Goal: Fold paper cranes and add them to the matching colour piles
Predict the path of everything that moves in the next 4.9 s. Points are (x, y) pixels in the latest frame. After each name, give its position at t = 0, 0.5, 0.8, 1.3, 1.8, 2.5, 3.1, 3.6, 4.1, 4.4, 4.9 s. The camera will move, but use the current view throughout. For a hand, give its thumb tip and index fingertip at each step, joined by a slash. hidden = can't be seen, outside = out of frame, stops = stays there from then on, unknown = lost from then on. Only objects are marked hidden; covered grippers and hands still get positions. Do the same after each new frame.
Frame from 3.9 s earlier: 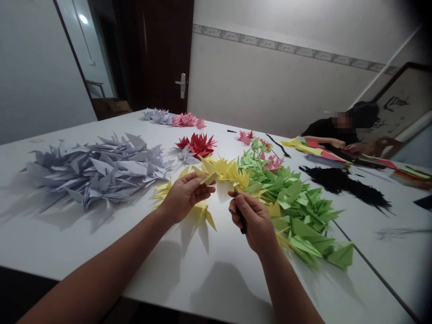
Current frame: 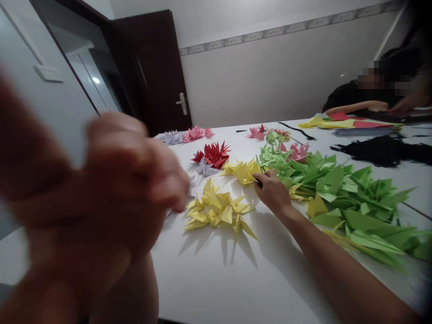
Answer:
black pen: (258, 181) (267, 184) (275, 181) (252, 197) (243, 199) (246, 200) (251, 193) (247, 198) (273, 181) (276, 187) (264, 190)
yellow paper crane: hidden (265, 181) (265, 184) (231, 182) (227, 190) (234, 192) (224, 180) (225, 184) (228, 183) hidden hidden
yellow paper crane: hidden hidden hidden (267, 179) (267, 179) (267, 179) (267, 179) (267, 179) (267, 179) (268, 182) (243, 185)
right hand: (254, 182)/(252, 176) (260, 181)/(258, 181) (266, 177)/(265, 175) (241, 196)/(234, 193) (235, 198)/(229, 198) (235, 201)/(229, 198) (240, 192)/(236, 187) (236, 199)/(230, 192) (262, 182)/(264, 176) (272, 189)/(271, 186) (250, 188)/(248, 186)

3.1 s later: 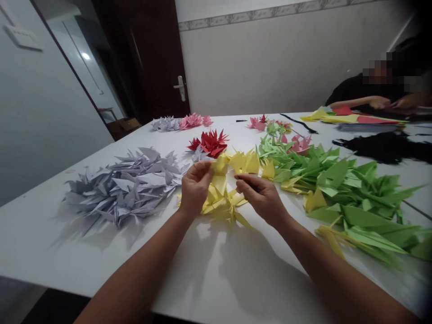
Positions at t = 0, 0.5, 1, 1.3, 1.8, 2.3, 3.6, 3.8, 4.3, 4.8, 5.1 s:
black pen: (248, 184) (243, 190) (272, 172) (274, 179) (262, 181) hidden (245, 206) (244, 202) (239, 187) (241, 187) (261, 179)
yellow paper crane: (268, 170) (268, 170) (268, 170) (267, 173) (241, 175) (221, 167) (233, 179) (230, 179) (223, 175) (226, 177) (231, 170)
left hand: (213, 170)/(210, 166) (220, 174)/(216, 167) (220, 175)/(216, 167) (228, 188)/(229, 180) (233, 185)/(234, 169) (224, 180)/(222, 171) (223, 188)/(235, 179) (224, 187)/(231, 177) (223, 172)/(226, 172) (228, 175)/(228, 175) (226, 178)/(221, 165)
right hand: (237, 183)/(232, 177) (232, 189)/(226, 182) (260, 174)/(262, 167) (270, 181)/(268, 178) (247, 179)/(245, 176) (247, 174)/(243, 179) (232, 185)/(239, 200) (232, 186)/(240, 201) (232, 187)/(226, 190) (233, 187)/(226, 188) (247, 178)/(248, 178)

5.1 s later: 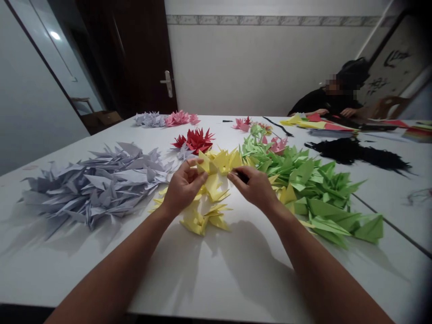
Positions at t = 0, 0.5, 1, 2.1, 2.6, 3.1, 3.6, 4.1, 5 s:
black pen: (241, 176) (244, 176) (247, 175) (225, 184) (224, 183) (227, 181) (223, 183) (226, 189) (225, 189)
yellow paper crane: (275, 183) (265, 185) (225, 178) (207, 176) (207, 174) (191, 164) (198, 165) (208, 175) (203, 169)
left hand: (209, 174)/(204, 162) (197, 187)/(214, 174) (213, 182)/(216, 169) (208, 180)/(208, 177) (209, 180)/(210, 175) (193, 167)/(187, 158) (199, 172)/(195, 159) (205, 177)/(207, 166) (200, 171)/(199, 161)
right hand: (229, 175)/(230, 175) (267, 179)/(271, 182) (232, 175)/(232, 175) (219, 184)/(214, 170) (219, 183)/(212, 173) (220, 182)/(215, 173) (219, 183)/(211, 175) (215, 188)/(211, 186) (214, 188)/(214, 178)

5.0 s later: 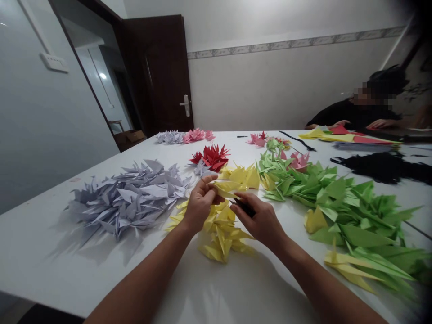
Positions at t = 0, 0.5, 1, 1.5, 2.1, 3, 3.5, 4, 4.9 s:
black pen: (245, 207) (266, 193) (275, 192) (265, 198) (253, 205) (243, 207) (250, 199) (242, 203) (261, 197)
yellow paper crane: (226, 188) (218, 192) hidden hidden hidden hidden hidden hidden hidden
green paper crane: hidden hidden (268, 185) (243, 186) (223, 180) (227, 193) (219, 181) (224, 182) (219, 192)
left hand: (219, 188)/(218, 177) (214, 185)/(213, 179) (218, 192)/(220, 185) (229, 198)/(229, 177) (220, 192)/(223, 185) (221, 203)/(232, 194) (223, 191)/(226, 185) (223, 184)/(227, 187) (211, 198)/(221, 183)
right hand: (234, 206)/(233, 196) (257, 191)/(258, 187) (271, 192)/(267, 186) (254, 187)/(248, 181) (251, 188)/(236, 191) (234, 205)/(228, 196) (241, 198)/(237, 189) (233, 204)/(228, 196) (251, 197)/(251, 196)

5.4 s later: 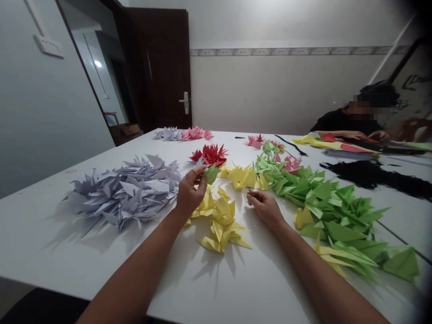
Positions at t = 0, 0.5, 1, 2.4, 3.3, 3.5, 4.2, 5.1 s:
black pen: (254, 195) (262, 200) (264, 204) (257, 192) (243, 201) (243, 202) (256, 195) (266, 188)
green paper crane: (211, 174) (264, 214) (249, 216) stops
green paper crane: hidden hidden hidden (238, 191) (230, 181) (231, 181) (238, 193) (235, 189)
pile of yellow paper cranes: (217, 219) (204, 205) (193, 206) (191, 211) stops
left hand: (207, 178)/(206, 167) (253, 215)/(264, 208) (239, 226)/(241, 217) (241, 195)/(239, 192) (232, 188)/(227, 187) (231, 188)/(228, 186) (238, 197)/(237, 190) (235, 198)/(231, 187)
right hand: (247, 195)/(247, 197) (257, 187)/(258, 194) (258, 188)/(258, 194) (247, 190)/(243, 188) (234, 199)/(227, 199) (234, 199)/(227, 200) (247, 195)/(245, 193) (254, 185)/(255, 184)

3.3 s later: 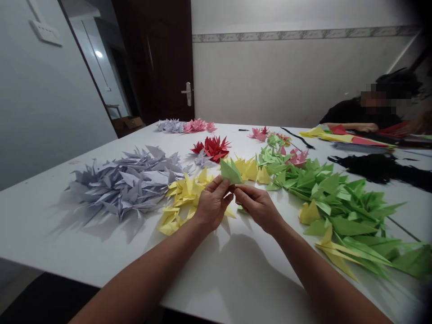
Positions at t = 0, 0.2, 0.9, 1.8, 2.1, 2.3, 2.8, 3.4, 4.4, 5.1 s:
black pen: (244, 193) (244, 194) (258, 186) (269, 180) (292, 179) (283, 183) (281, 187) (282, 186) (279, 181) (276, 182)
green paper crane: (230, 172) (231, 172) (239, 184) (236, 180) (234, 184) (227, 182) (225, 185) (228, 210) stops
left hand: (232, 179)/(228, 179) (232, 179)/(229, 178) (238, 189)/(238, 181) (235, 190)/(231, 178) (227, 187)/(221, 162) (220, 182)/(222, 163) (214, 181)/(223, 174) (218, 185)/(224, 181) (222, 186)/(226, 183) (222, 187)/(226, 184)
right hand: (235, 190)/(227, 191) (234, 191)/(227, 192) (247, 186)/(246, 185) (256, 177)/(257, 176) (283, 174)/(282, 173) (278, 183)/(276, 179) (276, 188)/(274, 181) (276, 186)/(274, 182) (271, 177)/(266, 173) (268, 177)/(265, 175)

